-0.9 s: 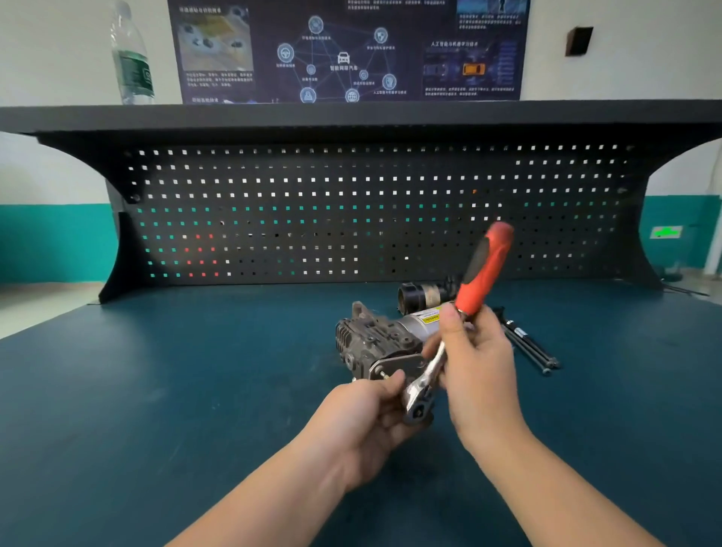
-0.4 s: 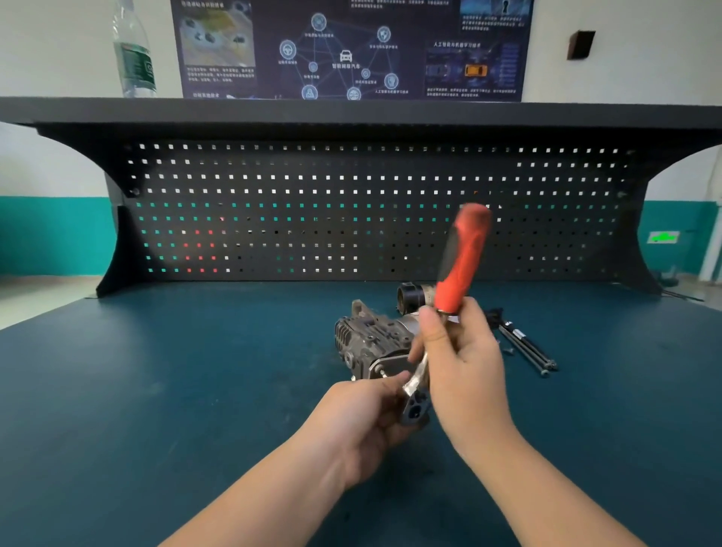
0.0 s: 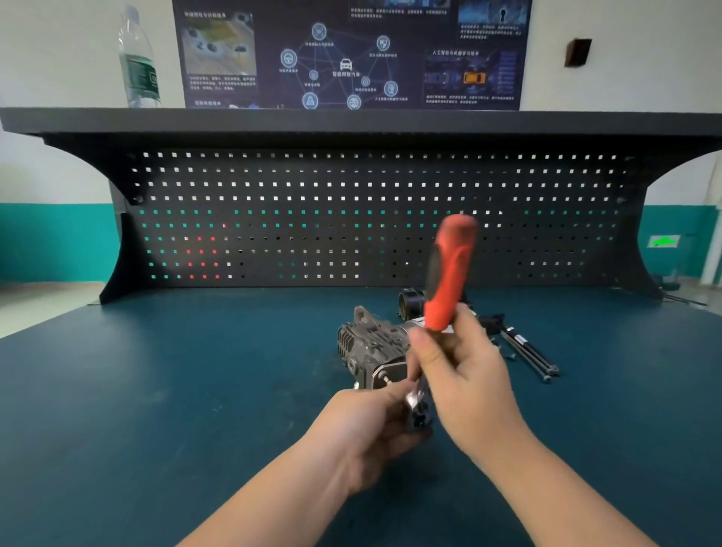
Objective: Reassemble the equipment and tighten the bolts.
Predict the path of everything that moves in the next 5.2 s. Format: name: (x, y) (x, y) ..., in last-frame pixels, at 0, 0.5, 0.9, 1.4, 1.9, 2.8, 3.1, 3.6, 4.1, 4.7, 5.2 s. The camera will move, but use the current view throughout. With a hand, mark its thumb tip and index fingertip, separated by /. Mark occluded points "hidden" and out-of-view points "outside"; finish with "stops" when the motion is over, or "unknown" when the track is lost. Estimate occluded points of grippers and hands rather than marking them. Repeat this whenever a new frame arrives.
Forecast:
ratchet wrench with red and black handle: (435, 327) (474, 323) (478, 356) (469, 322) (451, 319) (476, 370) (395, 365) (424, 339) (476, 339) (553, 325) (542, 349)
left hand: (422, 388)/(432, 394) (418, 386)/(429, 390) (420, 389)/(429, 390) (421, 390)/(431, 392) (426, 380)/(426, 411) (425, 390)/(423, 401) (412, 392)/(429, 397) (421, 386)/(430, 402) (402, 364)/(418, 382) (390, 369)/(408, 386) (388, 368)/(397, 380)
right hand: (407, 324)/(415, 332) (451, 312)/(449, 326) (464, 346)/(458, 355) (451, 313)/(447, 330) (419, 318)/(420, 329) (459, 355)/(455, 365) (373, 368)/(374, 356) (402, 343)/(402, 338) (462, 329)/(454, 337) (541, 313)/(533, 321) (530, 344)/(535, 355)

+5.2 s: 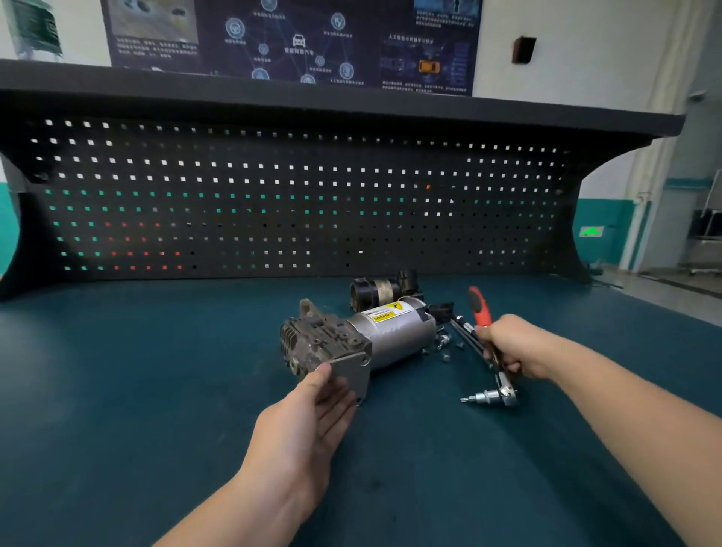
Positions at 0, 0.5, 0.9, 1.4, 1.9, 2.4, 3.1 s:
ratchet wrench with red and black handle: (489, 338) (530, 254) (508, 319) (504, 328) (499, 340) stops
left hand: (332, 367)/(342, 379) (330, 365)/(338, 379) (328, 368)/(341, 385) (335, 368)/(357, 386) (338, 356)/(369, 378) (319, 371)/(332, 392) (316, 352)/(321, 377)
right hand: (477, 332)/(482, 344) (516, 247)/(522, 253) (510, 331)/(509, 327) (454, 296)/(442, 281) (355, 348)/(346, 338) (448, 328)/(432, 323) (386, 306)/(399, 316)

